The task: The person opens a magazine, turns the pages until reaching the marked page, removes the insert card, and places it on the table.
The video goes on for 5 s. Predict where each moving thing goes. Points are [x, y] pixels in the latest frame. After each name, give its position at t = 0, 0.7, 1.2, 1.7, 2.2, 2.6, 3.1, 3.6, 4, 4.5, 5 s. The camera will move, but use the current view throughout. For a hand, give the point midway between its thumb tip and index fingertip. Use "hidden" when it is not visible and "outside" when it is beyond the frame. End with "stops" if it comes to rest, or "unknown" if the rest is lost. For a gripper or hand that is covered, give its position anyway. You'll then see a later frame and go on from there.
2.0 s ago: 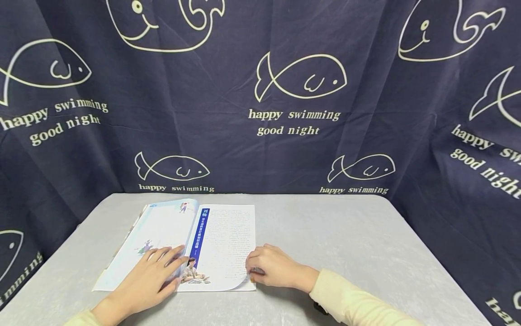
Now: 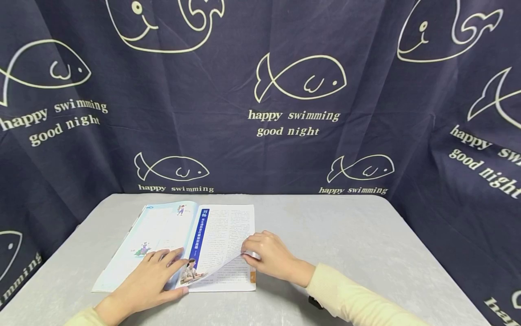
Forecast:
left hand: [193, 277] [192, 274] [191, 272] [190, 268] [187, 261] [186, 259] [188, 262] [191, 265] stops
right hand: [246, 256] [248, 248] [251, 255] [251, 268] [251, 277] [252, 281] [251, 283] [252, 285] stops

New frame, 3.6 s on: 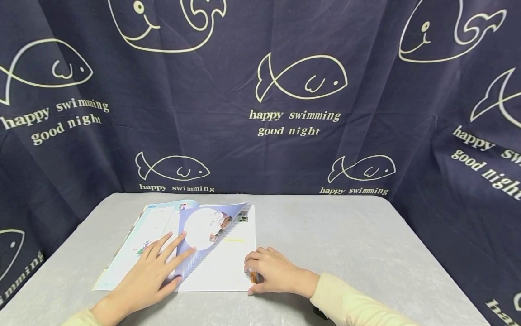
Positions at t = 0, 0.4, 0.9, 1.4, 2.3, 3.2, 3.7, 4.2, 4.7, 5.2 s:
left hand: [191, 265] [191, 266] [193, 268] [190, 265] [190, 267] [188, 269] [189, 273] [192, 277] stops
right hand: [251, 285] [252, 286] [253, 286] [253, 288] [257, 285] [257, 277] [257, 273] [256, 272] [254, 267] [251, 260]

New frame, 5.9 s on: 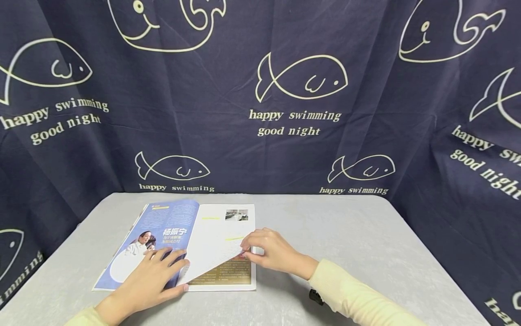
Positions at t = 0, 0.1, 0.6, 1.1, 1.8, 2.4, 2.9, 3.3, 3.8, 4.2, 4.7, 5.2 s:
left hand: [193, 277] [192, 276] [192, 273] [191, 269] [187, 260] [185, 259] [187, 261] [188, 264] stops
right hand: [248, 255] [248, 254] [249, 245] [250, 244] [251, 249] [252, 243] [253, 238] [251, 233] [251, 227] [251, 224] [249, 225] [246, 228]

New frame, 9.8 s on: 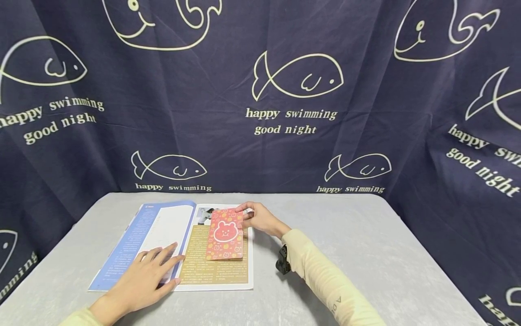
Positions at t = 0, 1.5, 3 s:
red bear-print card: [225, 234] [255, 231] [276, 234]
right hand: [241, 221] [272, 219] [292, 220]

